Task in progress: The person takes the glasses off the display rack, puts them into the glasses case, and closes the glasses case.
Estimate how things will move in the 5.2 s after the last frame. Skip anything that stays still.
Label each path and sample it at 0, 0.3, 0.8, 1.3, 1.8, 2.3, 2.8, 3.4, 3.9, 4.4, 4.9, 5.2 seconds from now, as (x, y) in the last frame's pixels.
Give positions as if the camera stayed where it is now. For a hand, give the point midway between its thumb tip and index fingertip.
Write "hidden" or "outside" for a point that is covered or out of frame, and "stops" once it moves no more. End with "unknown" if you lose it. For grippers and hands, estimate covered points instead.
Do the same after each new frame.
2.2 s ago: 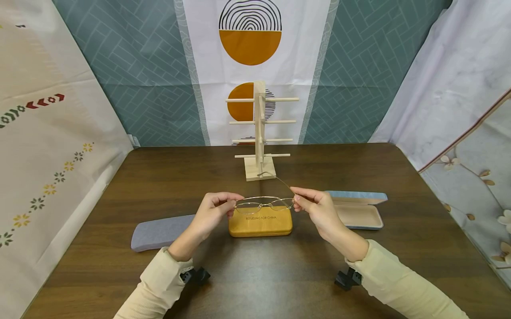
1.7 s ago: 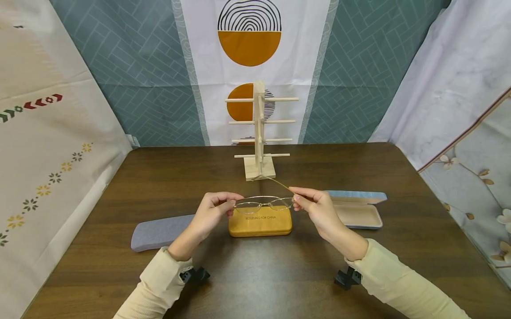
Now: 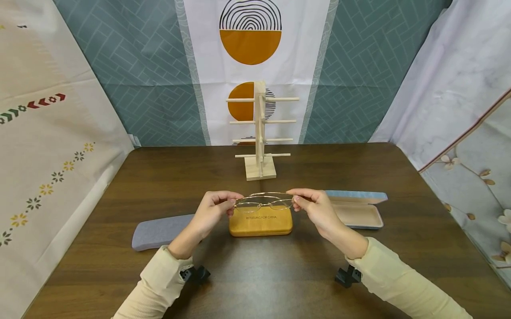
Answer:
gold wire-frame glasses: (263, 203) (263, 203) (263, 203) (264, 202) (266, 204) (269, 205) (275, 207) (284, 208) (294, 209) (306, 209) (314, 209) (318, 209)
left hand: (236, 200) (237, 200) (238, 200) (237, 200) (238, 202) (242, 204) (248, 208) (256, 209) (267, 211) (277, 210) (286, 209) (291, 208)
right hand: (289, 196) (289, 196) (290, 196) (291, 197) (292, 203) (295, 205) (300, 206) (308, 208) (319, 208) (328, 208) (337, 207) (341, 208)

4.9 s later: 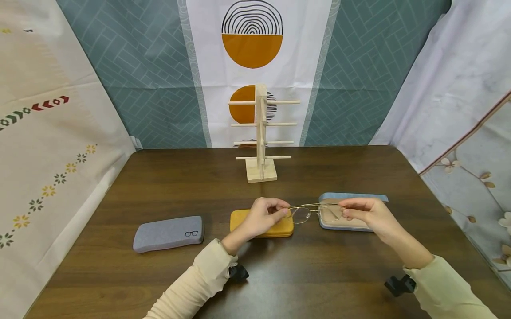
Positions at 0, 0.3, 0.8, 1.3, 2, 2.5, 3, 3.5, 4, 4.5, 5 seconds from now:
gold wire-frame glasses: (315, 211) (319, 211) (326, 211) (332, 211) (340, 212) (345, 212) (349, 212) (353, 213) (353, 214) (352, 214) (350, 212)
left hand: (288, 211) (292, 210) (298, 210) (305, 211) (313, 210) (320, 211) (325, 210) (328, 210) (330, 212) (330, 212) (326, 209)
right hand: (338, 209) (342, 210) (350, 211) (357, 210) (363, 211) (367, 211) (372, 211) stops

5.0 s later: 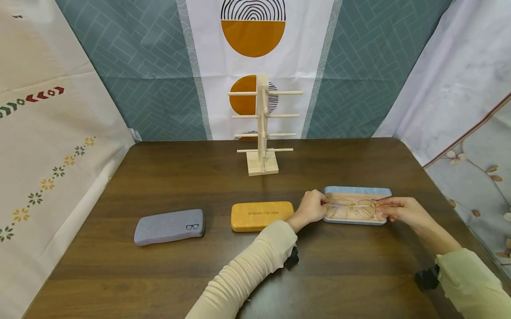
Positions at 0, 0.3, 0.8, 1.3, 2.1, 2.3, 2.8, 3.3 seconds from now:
left hand: (328, 204) (327, 203) (325, 196) (330, 186) (332, 193) (333, 195) (333, 200) (329, 208)
right hand: (376, 208) (377, 207) (387, 198) (384, 189) (383, 194) (381, 196) (381, 199) (381, 209)

